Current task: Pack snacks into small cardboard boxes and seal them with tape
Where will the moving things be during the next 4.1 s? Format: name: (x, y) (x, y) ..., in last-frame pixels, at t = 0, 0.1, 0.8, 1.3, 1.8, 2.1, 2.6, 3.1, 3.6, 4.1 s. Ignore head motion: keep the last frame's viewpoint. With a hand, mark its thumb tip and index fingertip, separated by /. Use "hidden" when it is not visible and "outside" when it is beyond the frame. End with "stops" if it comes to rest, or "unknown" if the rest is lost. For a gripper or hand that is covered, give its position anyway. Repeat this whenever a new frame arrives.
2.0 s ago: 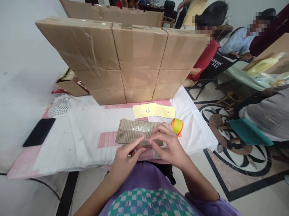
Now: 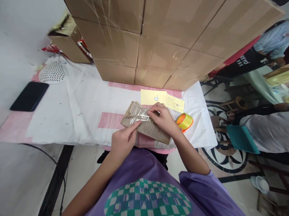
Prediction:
small white and blue sticker: (156, 98) (156, 98) (156, 98) (156, 98) (156, 98) (156, 98) (160, 96) (171, 130) (164, 129) (164, 129)
left hand: (133, 129)/(140, 121) (133, 129)/(140, 123) (134, 128)/(141, 124) (144, 130)/(146, 123) (142, 132)/(145, 127) (143, 131)/(145, 127) (142, 131)/(145, 127) (139, 131)/(142, 127) stops
right hand: (148, 112)/(148, 116) (149, 112)/(149, 115) (148, 111)/(149, 113) (148, 111)/(150, 112) (175, 97)/(177, 98) (164, 98)/(160, 96) (162, 95)/(160, 96) (173, 128)/(171, 130) (167, 129)/(166, 129) (167, 129)/(166, 129)

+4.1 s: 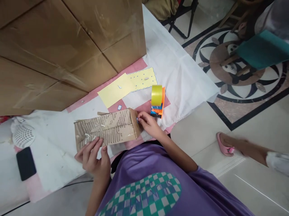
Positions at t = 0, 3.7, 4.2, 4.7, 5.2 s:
small cardboard box with torn corrugated top: (107, 129) hidden hidden hidden (107, 146)
right hand: (139, 119)/(138, 120) (141, 122)/(135, 122) (139, 122)/(136, 122) (142, 124)/(140, 125) (137, 146)/(133, 116)

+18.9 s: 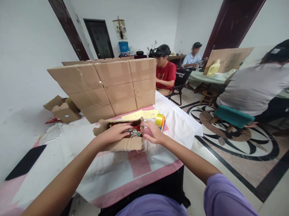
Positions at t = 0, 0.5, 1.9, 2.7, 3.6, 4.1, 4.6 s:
small cardboard box with yellowish taped flaps: (121, 137) (123, 135) (127, 137) (129, 136) (125, 139) stops
orange and blue tape dispenser with yellow roll: (160, 122) (160, 122) (160, 122) (158, 125) (164, 130) (170, 157) (175, 128)
left hand: (131, 132)/(136, 129) (131, 125)/(134, 118) (111, 134)/(116, 127) (127, 139)/(124, 127) (164, 144)/(162, 152) (156, 169)/(157, 172) (116, 157)/(115, 152)
right hand: (143, 135)/(140, 126) (141, 134)/(137, 130) (141, 125)/(138, 126) (162, 120)/(164, 119) (173, 127)/(167, 133) (189, 143)/(179, 157) (184, 122)/(174, 124)

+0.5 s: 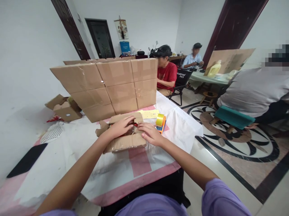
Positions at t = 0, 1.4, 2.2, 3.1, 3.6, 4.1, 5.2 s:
small cardboard box with yellowish taped flaps: (124, 135) (128, 137) (130, 136) (127, 138) stops
orange and blue tape dispenser with yellow roll: (160, 122) (160, 122) (159, 125) (165, 131) (171, 157) (175, 129) (164, 123)
strip of clear tape: hidden hidden hidden hidden hidden (141, 148) (113, 135)
left hand: (132, 125)/(135, 118) (112, 134)/(117, 127) (128, 139)/(125, 127) (165, 144)/(163, 152) (157, 169)/(157, 172) (117, 156)/(116, 151) (103, 147)/(89, 138)
right hand: (142, 134)/(138, 130) (142, 125)/(139, 126) (163, 121)/(165, 119) (174, 128)/(168, 134) (190, 143)/(180, 158) (185, 123)/(175, 124) (118, 120)/(119, 123)

